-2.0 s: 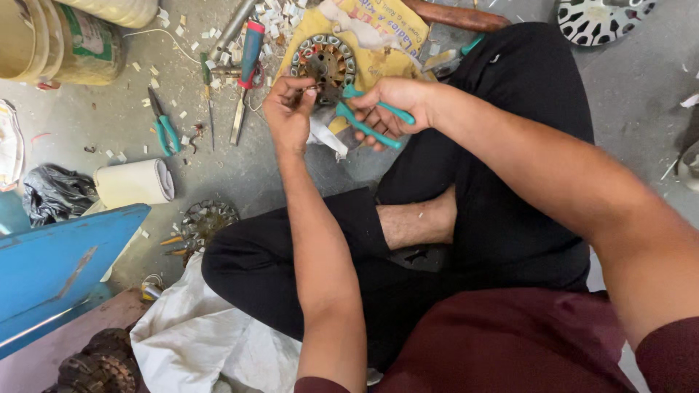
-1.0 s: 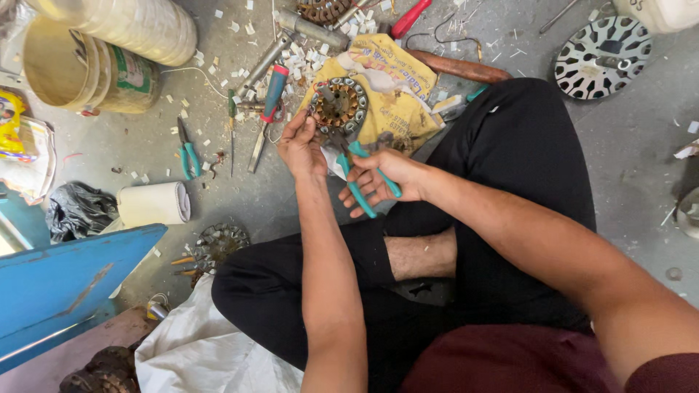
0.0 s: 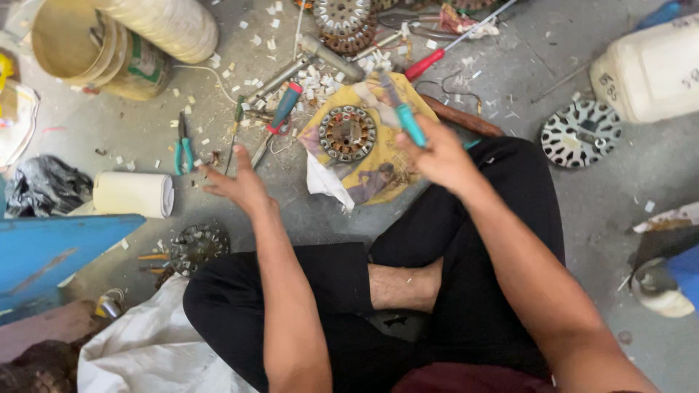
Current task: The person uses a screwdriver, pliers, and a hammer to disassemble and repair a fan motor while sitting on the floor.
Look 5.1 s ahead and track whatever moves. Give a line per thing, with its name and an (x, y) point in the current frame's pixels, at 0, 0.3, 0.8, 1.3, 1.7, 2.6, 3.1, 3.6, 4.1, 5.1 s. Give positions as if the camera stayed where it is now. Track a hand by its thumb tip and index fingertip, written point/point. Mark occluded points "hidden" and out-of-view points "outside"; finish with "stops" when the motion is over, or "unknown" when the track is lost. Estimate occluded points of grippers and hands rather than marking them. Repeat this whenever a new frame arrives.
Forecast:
round fan motor stator with shaft: (347, 133) (353, 122) (354, 135) (354, 135) (347, 136) (347, 145) (353, 143) (353, 143) (357, 147) (356, 153)
large teal-handled pliers: (404, 112) (502, 63) (469, 76) (485, 69) (454, 83) (367, 175) (366, 174) (373, 159) (460, 120) (483, 76)
left hand: (245, 147)/(208, 153) (353, 138)/(330, 106) (341, 111)/(340, 108) (351, 130)/(345, 121) (340, 131)/(340, 130) (333, 129)/(328, 127) (321, 124)/(315, 126) (317, 135)/(286, 106) (366, 139)/(358, 136) (325, 116)/(340, 129)
right hand: (399, 137)/(403, 138) (483, 91)/(494, 87) (458, 98)/(473, 108) (473, 88)/(482, 95) (452, 93)/(444, 100) (386, 170)/(362, 188) (384, 167)/(359, 187) (392, 154)/(387, 177) (466, 157)/(437, 170) (465, 94)/(473, 67)

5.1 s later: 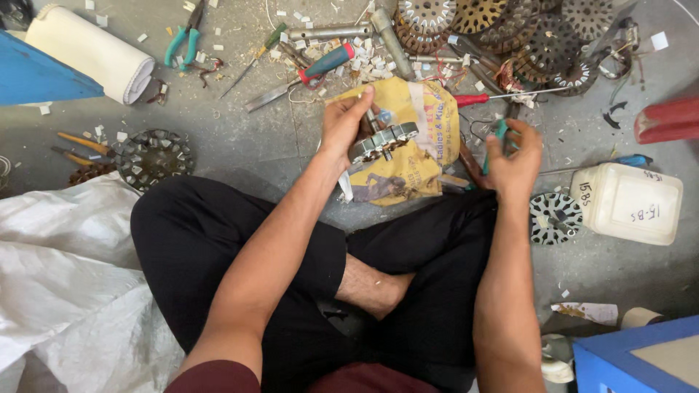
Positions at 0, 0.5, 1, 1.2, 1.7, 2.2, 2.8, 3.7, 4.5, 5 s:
round fan motor stator with shaft: (382, 142) (379, 149) (393, 144) (399, 141) (392, 141) (392, 138) (392, 142) (397, 142) (399, 150) (393, 153)
left hand: (372, 89)/(376, 110) (368, 103)/(362, 113) (402, 135)/(396, 122) (396, 135)/(389, 124) (381, 144)/(384, 134) (382, 139)/(383, 128) (379, 141)/(381, 125) (358, 138)/(357, 133) (367, 133)/(356, 122) (380, 136)/(378, 138)
right hand: (486, 141)/(504, 124) (383, 161)/(400, 127) (400, 150)/(419, 125) (408, 145)/(420, 124) (395, 142)/(398, 132) (396, 144)/(395, 136) (396, 146)/(395, 137) (400, 151)/(403, 133) (401, 139)/(404, 133) (396, 142)/(400, 136)

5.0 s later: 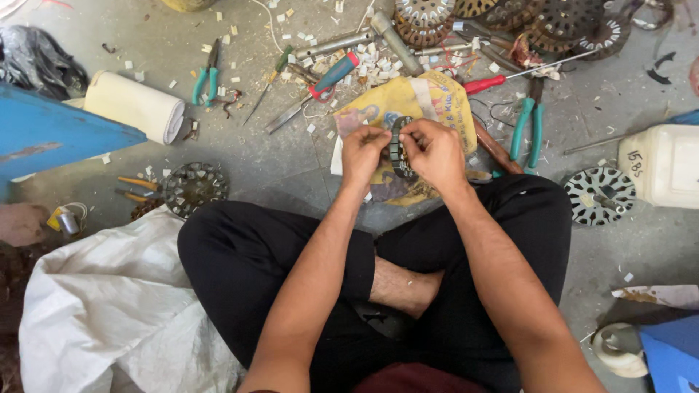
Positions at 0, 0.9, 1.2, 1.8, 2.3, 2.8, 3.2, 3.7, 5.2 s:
left hand: (389, 132)/(388, 134) (385, 137)/(389, 134) (389, 146)/(393, 135) (385, 136)/(386, 131) (373, 129)/(367, 115) (400, 151)/(394, 129) (386, 140)/(389, 130) (365, 128)/(372, 127) (388, 138)/(390, 124)

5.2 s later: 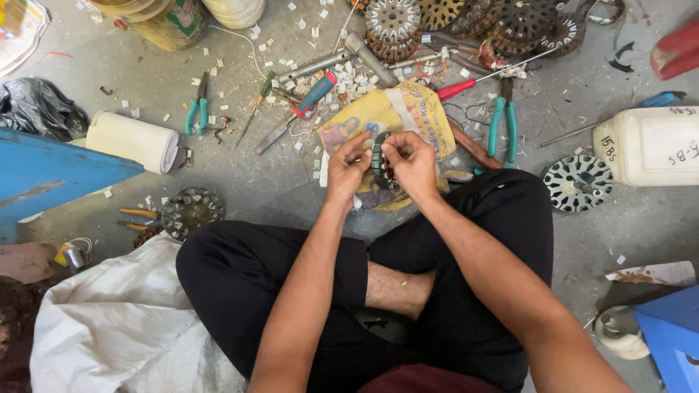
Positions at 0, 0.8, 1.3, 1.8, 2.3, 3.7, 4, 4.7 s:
left hand: (371, 153)/(373, 139) (380, 148)/(378, 139) (366, 152)/(367, 143) (365, 155)/(366, 145) (355, 147)/(358, 147) (366, 156)/(366, 148) stops
right hand: (384, 146)/(387, 144) (386, 145)/(388, 138) (385, 161)/(380, 152) (385, 157)/(381, 149) (389, 156)/(388, 142) (381, 156)/(381, 151) (377, 164)/(377, 156) (382, 156)/(381, 151)

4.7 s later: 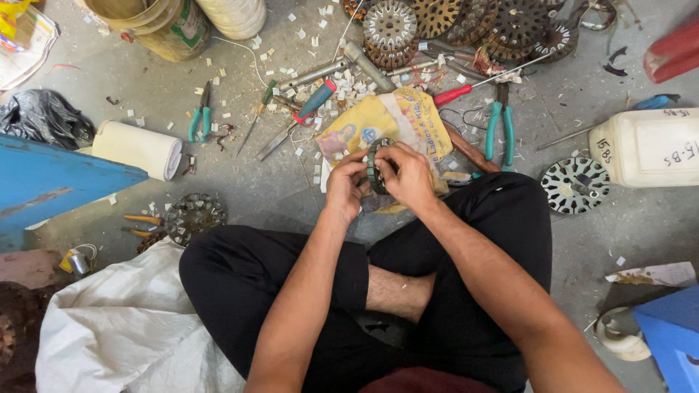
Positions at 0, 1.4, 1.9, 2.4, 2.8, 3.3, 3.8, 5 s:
left hand: (362, 164)/(365, 150) (366, 158)/(368, 149) (366, 154)/(369, 150) (363, 157)/(365, 147) (348, 149)/(353, 148) (371, 164)/(363, 155) (365, 160)/(367, 153) (344, 145)/(363, 149)
right hand: (381, 161)/(379, 156) (381, 162)/(379, 155) (382, 162)/(381, 155) (390, 172)/(376, 154) (383, 163)/(385, 146) (382, 157)/(383, 153) (380, 157)/(379, 153) (381, 167)/(382, 147)

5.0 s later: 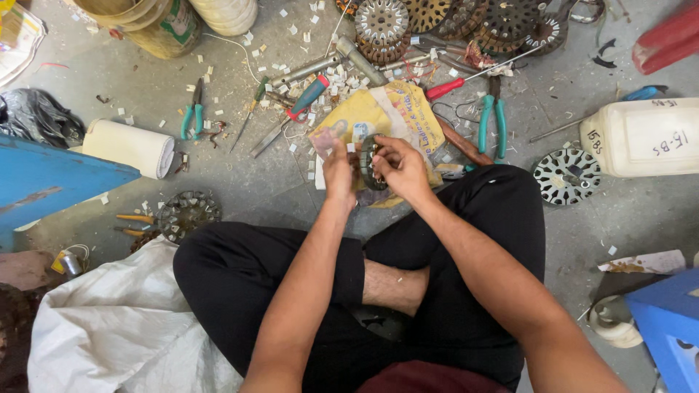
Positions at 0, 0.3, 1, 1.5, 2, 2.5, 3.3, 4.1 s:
left hand: (338, 139)/(357, 143) (341, 149)/(350, 142) (358, 157)/(358, 148) (354, 153)/(357, 149) (344, 152)/(351, 146) (339, 149)/(347, 153) (356, 156)/(356, 148) (355, 151)/(357, 151)
right hand: (376, 160)/(376, 140) (374, 162)/(368, 147) (372, 155)/(371, 145) (374, 164)/(368, 155) (376, 167)/(367, 155) (377, 160)/(375, 138) (369, 153)/(372, 147) (371, 157)/(372, 149)

